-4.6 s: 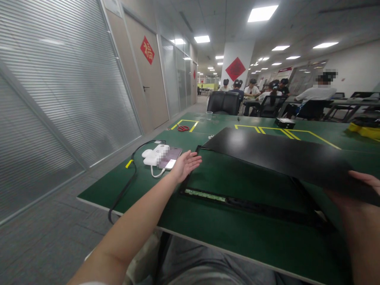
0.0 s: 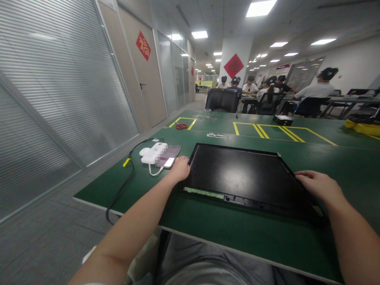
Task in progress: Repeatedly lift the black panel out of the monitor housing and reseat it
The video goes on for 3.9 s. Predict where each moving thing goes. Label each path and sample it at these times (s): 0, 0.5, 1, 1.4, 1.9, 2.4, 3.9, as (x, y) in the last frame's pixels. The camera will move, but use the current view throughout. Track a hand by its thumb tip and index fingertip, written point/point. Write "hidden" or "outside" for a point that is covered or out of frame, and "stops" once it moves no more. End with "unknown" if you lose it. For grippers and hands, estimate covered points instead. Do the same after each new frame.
flat black display panel: (241, 173) (242, 170) (243, 169) (243, 168) (244, 166) (244, 166) (256, 156)
left hand: (187, 165)/(190, 164) (192, 160)/(194, 155) (195, 157)/(192, 152) (194, 155)/(191, 152) (199, 154)/(197, 151) (198, 157)/(199, 152) (191, 153)/(196, 142)
right hand: (296, 176)/(295, 177) (297, 175)/(296, 177) (298, 176)/(295, 177) (298, 176)/(295, 178) (297, 176)/(295, 177) (297, 175)/(294, 177) (319, 164)/(314, 158)

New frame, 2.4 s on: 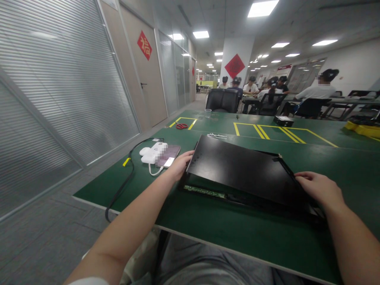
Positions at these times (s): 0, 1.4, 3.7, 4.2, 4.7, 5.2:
flat black display panel: (244, 167) (256, 157) hidden (325, 162) (310, 156) (287, 158)
left hand: (198, 157)/(199, 152) (191, 153)/(196, 142) (202, 175)/(203, 167) (202, 175)/(203, 167) (200, 167)/(202, 162) (195, 153)/(194, 152)
right hand: (297, 177)/(294, 179) (320, 166)/(314, 160) unknown

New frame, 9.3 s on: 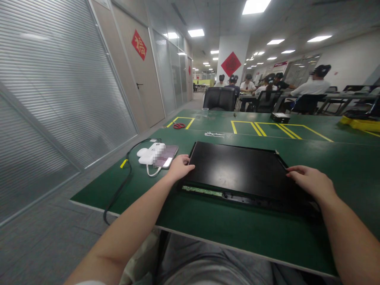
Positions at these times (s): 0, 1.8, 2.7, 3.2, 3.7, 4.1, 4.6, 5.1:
left hand: (193, 167)/(193, 165) (187, 166)/(192, 158) (188, 167)/(194, 156) (191, 160)/(191, 149) (195, 158)/(191, 150) (197, 156)/(197, 153) (199, 160)/(201, 153) (199, 161)/(201, 153)
right hand: (290, 173)/(287, 173) (298, 172)/(296, 173) (295, 175)/(293, 174) stops

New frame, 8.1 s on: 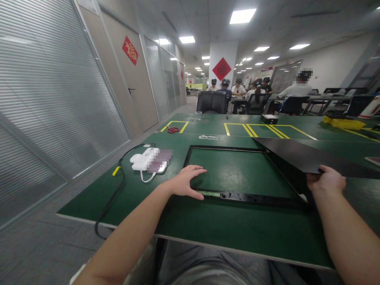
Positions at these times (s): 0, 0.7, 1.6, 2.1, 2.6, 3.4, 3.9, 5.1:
flat black display panel: hidden (282, 150) (235, 160) (225, 161) (229, 165) (231, 168) stops
left hand: (203, 200)/(207, 172) (192, 159)/(191, 156) (182, 163)/(182, 154) (183, 169)/(185, 153) (187, 170)/(188, 157) (190, 172)/(190, 162) (193, 172)/(190, 164) (190, 170)/(187, 161)

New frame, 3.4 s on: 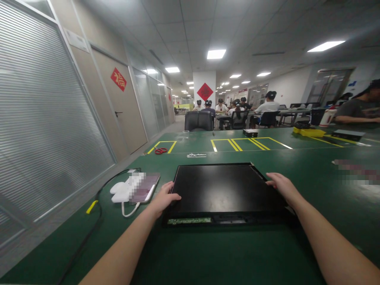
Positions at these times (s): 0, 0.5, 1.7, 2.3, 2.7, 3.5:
left hand: (178, 197)/(178, 186) (181, 197)/(178, 188) (178, 195)/(176, 185) (170, 195)/(175, 193) (172, 187)/(177, 183) (175, 186)/(170, 179)
right hand: (266, 174)/(264, 176) (263, 178)/(264, 179) (263, 183)/(262, 182) (266, 188)/(263, 186) stops

